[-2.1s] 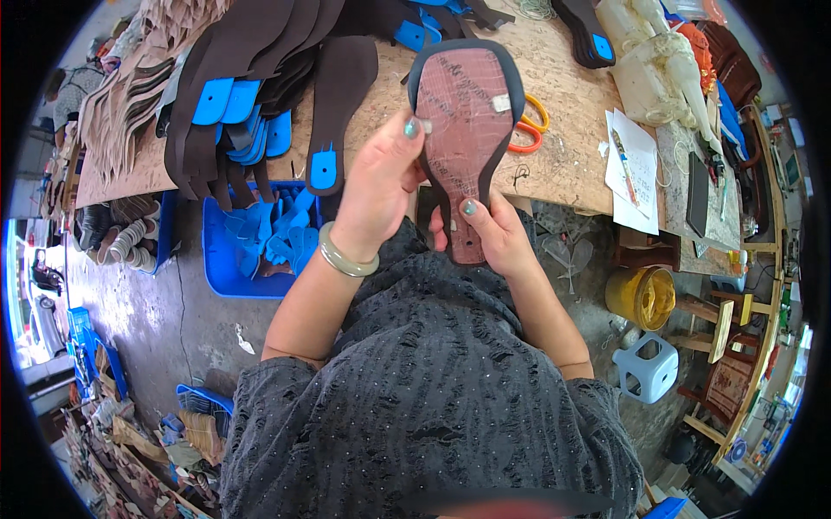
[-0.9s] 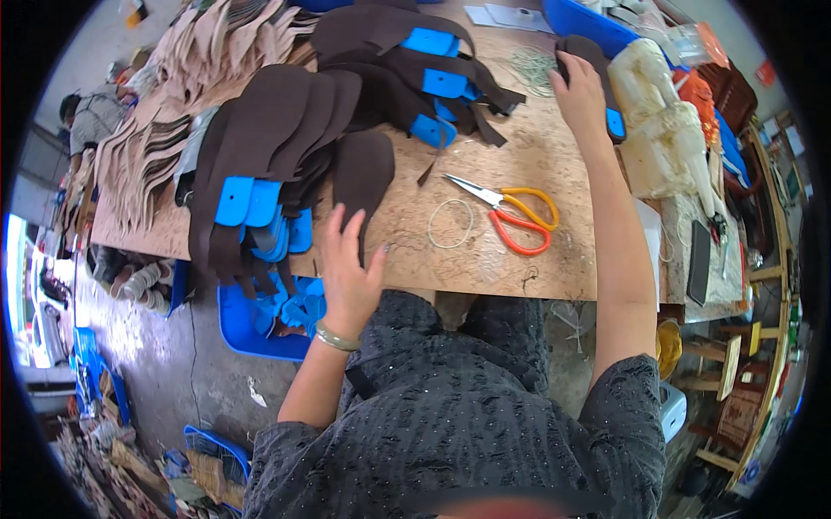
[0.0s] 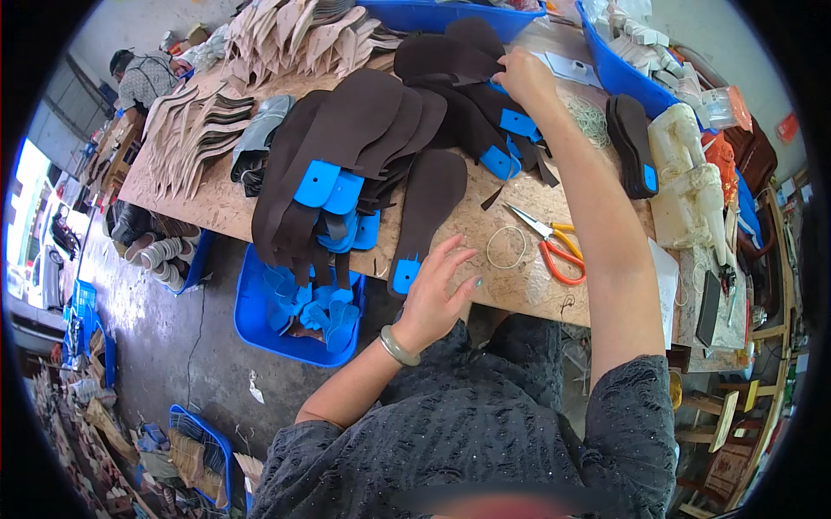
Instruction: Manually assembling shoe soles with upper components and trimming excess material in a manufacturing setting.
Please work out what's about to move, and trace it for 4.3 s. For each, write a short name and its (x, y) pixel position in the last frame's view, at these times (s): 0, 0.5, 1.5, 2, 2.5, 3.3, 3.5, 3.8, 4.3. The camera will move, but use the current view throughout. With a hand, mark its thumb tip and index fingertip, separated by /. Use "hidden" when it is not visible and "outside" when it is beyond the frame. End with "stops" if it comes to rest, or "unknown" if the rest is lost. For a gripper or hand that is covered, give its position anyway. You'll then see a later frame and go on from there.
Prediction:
brown insole with blue heel and edge strip: (449, 58) (517, 46) (577, 187) (562, 242) (542, 253) (532, 253) (529, 254) (534, 245) (475, 216)
brown insole with blue heel and loose covering: (435, 77) (480, 72) (523, 155) (523, 167) (494, 198) stops
left hand: (474, 284)/(473, 254) (466, 169)/(456, 146) (515, 160)/(517, 160) (557, 210)/(550, 203) (531, 275)/(534, 271) (532, 291)/(529, 277) (528, 293)/(527, 279) (523, 293)/(522, 274) (507, 257)/(506, 231)
right hand: (497, 79)/(503, 65) (576, 86)/(573, 77) (590, 190)/(587, 181) (575, 221)/(571, 211) (565, 231)/(555, 221) (542, 294)/(542, 268) (546, 292)/(539, 276) (551, 286)/(545, 271) (523, 251)/(525, 236)

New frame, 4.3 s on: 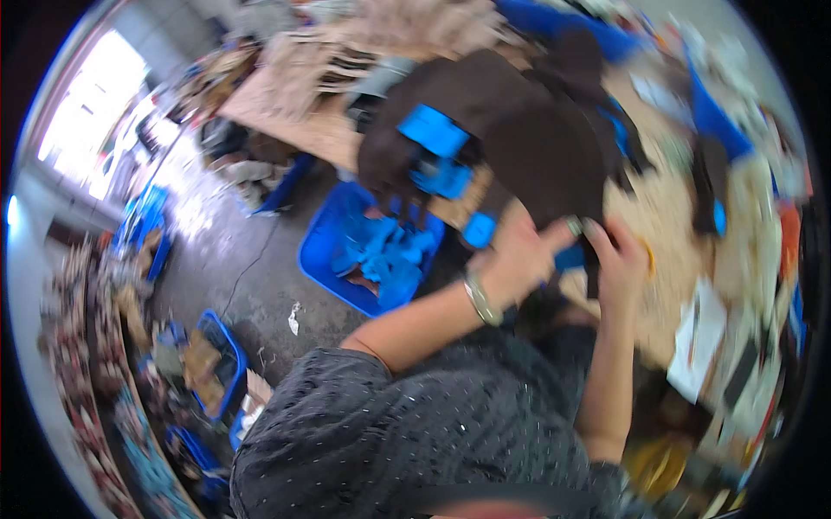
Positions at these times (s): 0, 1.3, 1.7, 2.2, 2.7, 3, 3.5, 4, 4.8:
brown insole with blue heel and edge strip: (552, 175) (596, 229) (595, 175) (573, 162) (533, 150) (535, 148) (553, 148) (524, 147) (529, 148)
left hand: (573, 224)/(577, 203) (580, 281)/(592, 246) (579, 277)/(582, 233) (579, 227)/(583, 219) (550, 212)/(565, 193) (556, 215)/(573, 212) (569, 225)/(585, 219) (566, 219)/(581, 201) (566, 238)/(582, 216)
right hand: (588, 228)/(593, 217) (601, 274)/(605, 264) (600, 233)/(601, 244) (586, 216)/(579, 216) (573, 226)/(560, 208) (564, 260)/(562, 226) (589, 253)/(588, 226) (589, 254)/(590, 243) (592, 266)/(592, 255)

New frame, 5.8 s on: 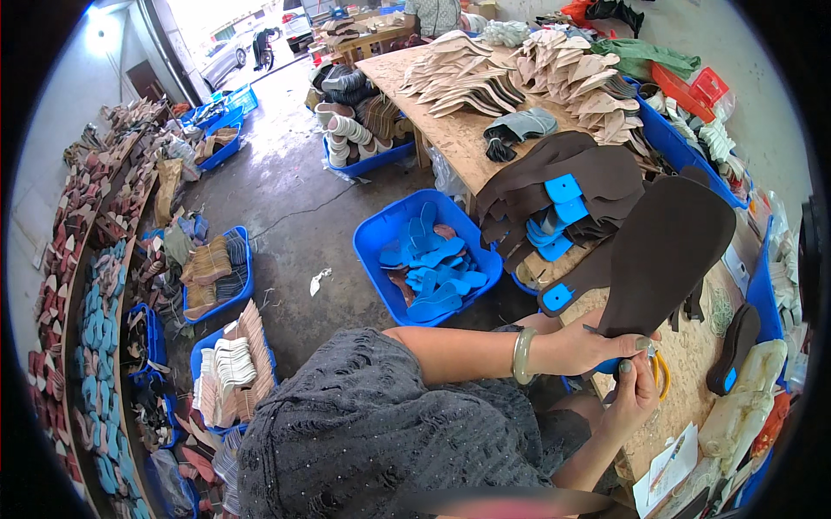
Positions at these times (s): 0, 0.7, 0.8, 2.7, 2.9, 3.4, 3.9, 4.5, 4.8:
brown insole with blue heel and edge strip: (656, 270) (659, 259) (659, 259) (536, 355) (534, 353) (540, 352) (553, 330) (579, 351) (584, 358)
left hand: (639, 340)/(654, 329) (634, 336)/(643, 322) (633, 340)/(643, 320) (548, 367)/(536, 359) (550, 364)/(539, 355) (558, 371)/(545, 362) (596, 361)/(594, 350) (625, 363)/(629, 354) (630, 355)/(633, 350)
right hand: (626, 364)/(628, 355) (615, 357)/(618, 351) (615, 357)/(618, 351) (565, 356)/(567, 345) (570, 356)/(571, 345) (584, 358)/(583, 352) (662, 335)/(657, 316) (673, 340)/(680, 322) (665, 337)/(673, 323)

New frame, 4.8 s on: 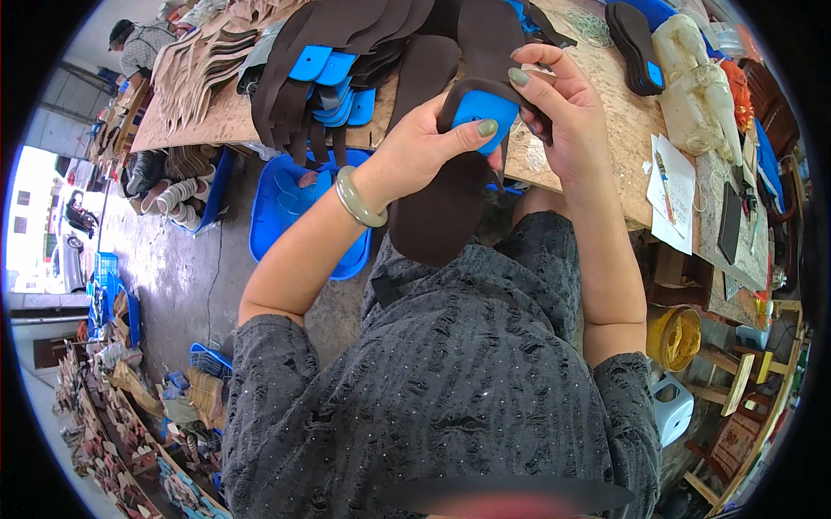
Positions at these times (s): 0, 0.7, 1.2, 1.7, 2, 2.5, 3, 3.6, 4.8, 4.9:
brown insole with blue heel and edge strip: (452, 175) (462, 169) (464, 158) (456, 156) (446, 160) (435, 179) (428, 172) (445, 169) (470, 175) (471, 181)
left hand: (495, 128)/(502, 119) (481, 111)/(495, 104) (445, 92)/(466, 85) (440, 90)/(461, 81) (434, 93)/(431, 71) (409, 107)/(404, 72) (408, 110)/(403, 76) (444, 111)/(438, 79) (464, 110)/(459, 81) (466, 115)/(466, 82)
right hand: (520, 77)/(516, 58) (503, 59)/(496, 44) (496, 96)/(483, 87) (478, 103)/(467, 99) (449, 105)/(441, 95) (442, 132)/(431, 133) (440, 127)/(437, 124) (450, 135)/(444, 113) (478, 144)/(471, 134) (476, 148)/(473, 135)

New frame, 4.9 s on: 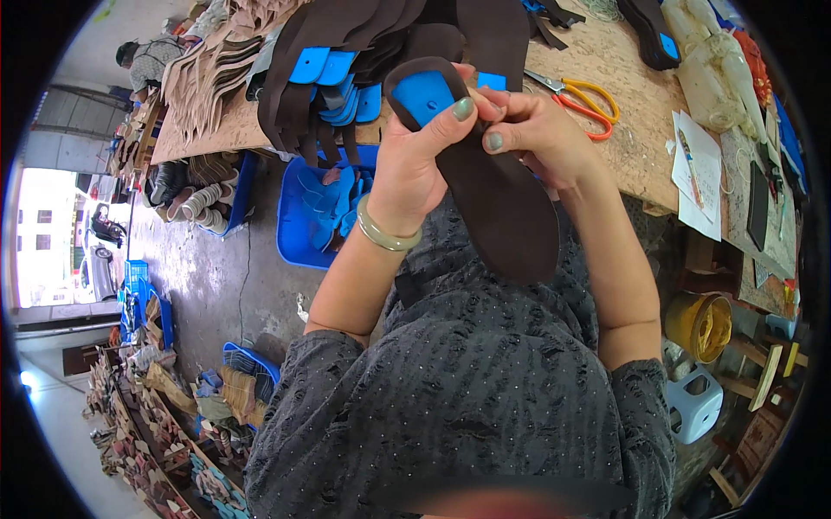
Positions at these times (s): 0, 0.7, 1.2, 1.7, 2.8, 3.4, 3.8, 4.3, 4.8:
brown insole with blue heel and edge strip: (476, 173) (471, 204) (467, 164) (467, 191) (408, 136) (433, 178) (440, 214) (440, 172) (467, 202)
left hand: (461, 104)/(461, 69) (462, 130)/(464, 77) (453, 96)/(435, 57) (472, 138)/(444, 80) (375, 59)/(353, 45) (413, 95)/(409, 59) (419, 136)/(438, 78) (439, 115)/(396, 59) (478, 149)/(434, 90)
right hand: (480, 137)/(478, 123) (468, 165)/(468, 170) (457, 129)/(452, 110) (483, 144)/(463, 110) (456, 120)/(447, 105) (464, 167)/(469, 161) (472, 224)/(477, 212) (484, 174)/(480, 158) (498, 195)/(495, 178)

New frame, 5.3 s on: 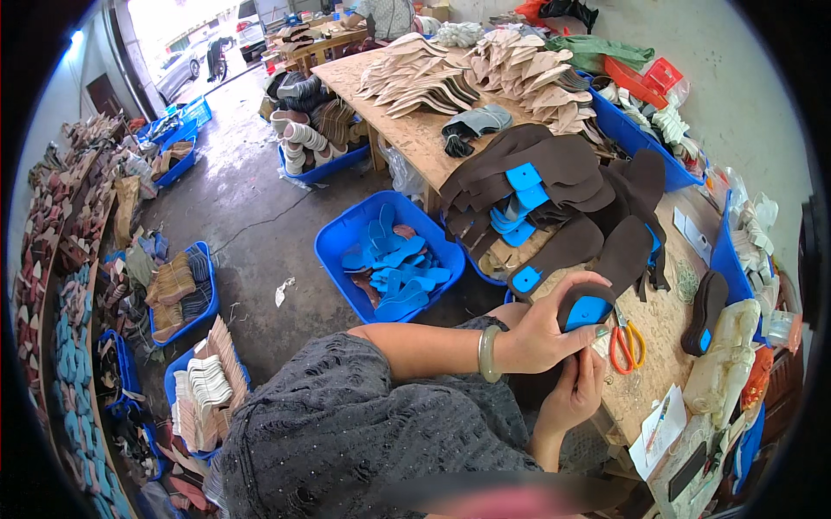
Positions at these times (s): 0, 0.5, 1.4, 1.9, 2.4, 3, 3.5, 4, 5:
brown insole with blue heel and edge strip: (558, 357) (550, 363) (520, 332) (525, 348) (541, 342) (556, 338) (577, 345) (573, 342) (564, 347)
left hand: (597, 330)/(599, 281) (597, 349)/(614, 291) (565, 304)/(576, 252) (562, 339)/(565, 329) (571, 355)/(568, 350) (587, 346)/(577, 347) (601, 336)/(599, 336) (598, 333)/(596, 335) (587, 340)/(586, 339)
right hand: (572, 357)/(585, 342) (561, 363)/(566, 361) (523, 339)/(522, 342) (530, 349)/(530, 340) (622, 290)/(607, 289) (625, 290)/(613, 285) (626, 282)/(621, 271) (604, 295)/(610, 269) (604, 304)/(603, 281)

